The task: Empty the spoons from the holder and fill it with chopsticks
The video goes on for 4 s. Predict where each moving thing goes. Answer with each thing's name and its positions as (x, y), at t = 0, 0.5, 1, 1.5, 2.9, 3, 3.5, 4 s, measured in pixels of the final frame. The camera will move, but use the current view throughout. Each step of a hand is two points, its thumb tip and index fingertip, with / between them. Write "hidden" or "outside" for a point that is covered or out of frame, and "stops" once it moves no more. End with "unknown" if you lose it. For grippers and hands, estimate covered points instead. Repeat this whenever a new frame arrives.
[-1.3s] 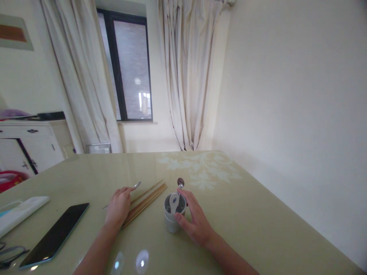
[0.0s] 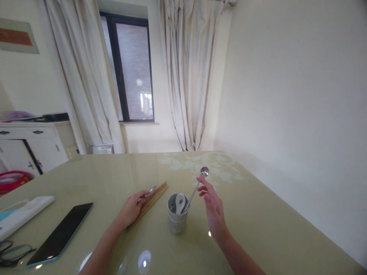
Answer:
long metal spoon: (196, 189) (196, 180) (176, 191) (137, 189) (139, 198) (140, 198) (141, 197) (135, 195)
left hand: (145, 199)/(151, 194) (161, 193)/(166, 187) (166, 201)/(171, 196) (132, 192)/(135, 194) (139, 199)/(140, 202) (138, 200)/(140, 202) (139, 198)/(139, 201) (132, 193)/(134, 195)
right hand: (206, 192)/(201, 177) (204, 188)/(204, 178) (186, 197)/(179, 189) (190, 209)/(183, 198) (181, 216)/(178, 201) stops

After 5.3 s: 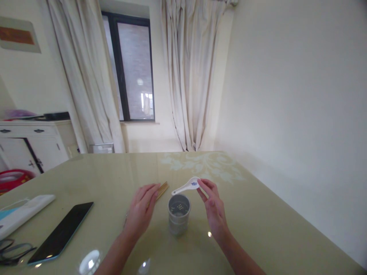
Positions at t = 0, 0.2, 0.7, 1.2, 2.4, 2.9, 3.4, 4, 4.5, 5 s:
gray cylindrical utensil holder: (179, 215) (179, 215) (179, 215) (179, 215) (173, 207) (159, 196) stops
white ceramic soup spoon: (187, 186) (181, 192) (168, 189) (138, 191) (142, 193) stops
left hand: (155, 194)/(160, 185) (166, 204)/(174, 193) (156, 202)/(164, 192) (133, 192)/(137, 191) (175, 211)/(170, 189) (161, 195)/(152, 181) (158, 200)/(163, 199) (188, 222)/(195, 220) (188, 222)/(195, 220) (162, 194)/(154, 182)
right hand: (211, 199)/(199, 183) (203, 214)/(191, 188) (191, 221)/(184, 194) (189, 207)/(185, 195) (177, 218)/(180, 192) (181, 214)/(182, 190) (176, 221)/(182, 222) (173, 242)/(163, 233) (174, 242)/(163, 231) (176, 226)/(181, 230)

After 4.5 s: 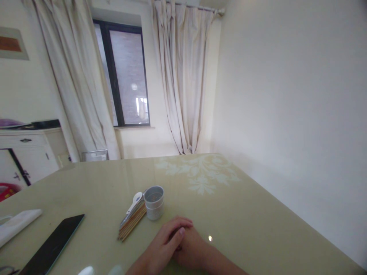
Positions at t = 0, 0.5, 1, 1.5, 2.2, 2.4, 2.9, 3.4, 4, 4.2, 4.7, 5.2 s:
gray cylindrical utensil holder: (154, 203) (154, 203) (173, 213) (182, 228) (181, 232) stops
wooden chopstick: hidden hidden hidden hidden (171, 209) (179, 203) (205, 187) (187, 205) (179, 205) stops
wooden chopstick: hidden hidden hidden hidden hidden hidden hidden hidden (157, 210) (173, 210) (198, 190) (194, 204)
left hand: (184, 229)/(191, 226) (157, 201)/(149, 189) (173, 218)/(170, 198) (143, 211)/(145, 213) (164, 214)/(166, 217) (170, 211)/(173, 214) (149, 205)/(152, 205) (144, 210)/(145, 213) (153, 212)/(157, 214) (168, 212)/(172, 215) (150, 208)/(154, 206) (145, 210)/(146, 214)
right hand: (170, 250)/(159, 240) (173, 233)/(178, 237) (172, 229)/(181, 192) (184, 252)/(178, 200) (184, 201)/(185, 212) (184, 200)/(180, 204) (215, 181)/(212, 182) (188, 202)/(188, 207) (187, 197)/(183, 209) (180, 204)/(181, 215) (205, 184)/(203, 187) (198, 191)/(194, 194)

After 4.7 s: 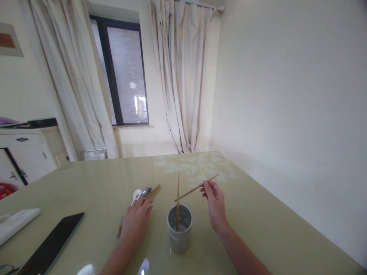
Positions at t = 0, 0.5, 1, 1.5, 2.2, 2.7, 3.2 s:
wooden chopstick: (197, 187) (194, 201) (181, 202) stops
wooden chopstick: hidden hidden (147, 209) (184, 199) (189, 201) (183, 202) (183, 202)
wooden chopstick: hidden hidden hidden (137, 218) (151, 207) (162, 209) (190, 193)
left hand: (150, 205)/(154, 203) (145, 208)/(146, 211) (147, 209)/(146, 213) (165, 205)/(166, 212) (148, 209)/(149, 212) (162, 207)/(161, 214) (161, 206)/(163, 212)
right hand: (205, 182)/(203, 185) (198, 188)/(194, 192) (183, 198)/(183, 209) (188, 191)/(186, 196) (196, 188)/(191, 191) (181, 201)/(181, 213) (198, 185)/(195, 189)

